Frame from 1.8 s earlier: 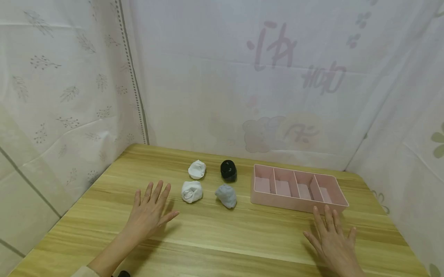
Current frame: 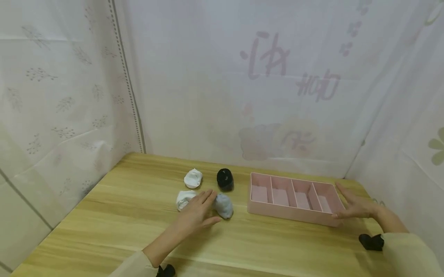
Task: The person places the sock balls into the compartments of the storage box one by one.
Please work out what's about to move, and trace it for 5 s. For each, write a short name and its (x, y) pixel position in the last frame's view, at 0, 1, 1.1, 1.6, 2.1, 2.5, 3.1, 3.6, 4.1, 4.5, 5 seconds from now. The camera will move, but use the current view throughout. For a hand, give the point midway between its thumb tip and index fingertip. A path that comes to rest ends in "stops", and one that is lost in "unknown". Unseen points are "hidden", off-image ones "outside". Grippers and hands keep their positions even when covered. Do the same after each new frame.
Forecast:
gray sock ball: (223, 205) (229, 206) (229, 206) (230, 203) (245, 182) (261, 184) (263, 193) stops
left hand: (212, 207) (222, 205) (222, 205) (223, 200) (239, 181) (255, 182) (255, 191) (254, 192) (260, 188) (244, 185) (211, 188)

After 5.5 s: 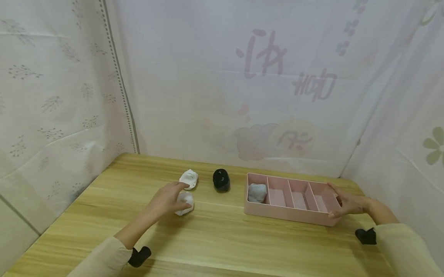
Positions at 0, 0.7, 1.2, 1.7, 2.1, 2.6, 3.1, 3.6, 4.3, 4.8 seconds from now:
white sock ball: (184, 203) (185, 203) (185, 203) (196, 199) (214, 191) (251, 183) (276, 184) (283, 189) (282, 197) (282, 198)
left hand: (183, 197) (180, 203) (178, 204) (189, 199) (208, 192) (246, 183) (272, 184) (278, 190) (276, 197) (274, 198)

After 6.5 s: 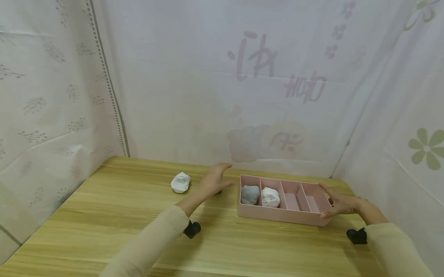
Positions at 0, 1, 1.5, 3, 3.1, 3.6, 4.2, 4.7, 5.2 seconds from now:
black sock ball: hidden (217, 181) (217, 182) (264, 176) (270, 177) (290, 186) (297, 194) (297, 198) (297, 201)
left hand: (228, 175) (214, 180) (213, 181) (261, 175) (267, 177) (288, 186) (296, 193) (295, 198) (293, 201)

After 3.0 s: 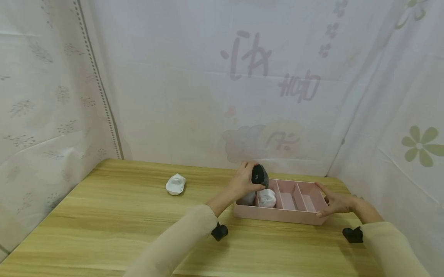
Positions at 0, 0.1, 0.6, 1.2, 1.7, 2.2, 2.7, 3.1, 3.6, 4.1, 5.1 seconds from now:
black sock ball: (259, 176) (266, 178) (286, 186) (293, 193) (293, 198) (293, 201) (293, 202) (292, 201) (288, 200) stops
left hand: (257, 175) (263, 178) (284, 186) (292, 193) (292, 198) (290, 201) (288, 204) (288, 204) (280, 188) (242, 182) (182, 180)

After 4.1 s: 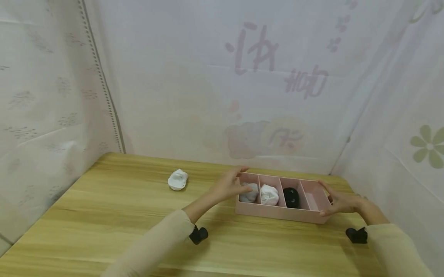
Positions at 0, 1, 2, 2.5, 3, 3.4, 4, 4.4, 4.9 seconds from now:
smaller white sock ball: (178, 179) (178, 179) (180, 181) (193, 176) (222, 169) (256, 172) (293, 180) (309, 185) (319, 190)
left hand: (246, 179) (184, 176) (174, 180) (187, 176) (218, 171) (251, 172) (289, 180) (305, 186) (315, 190)

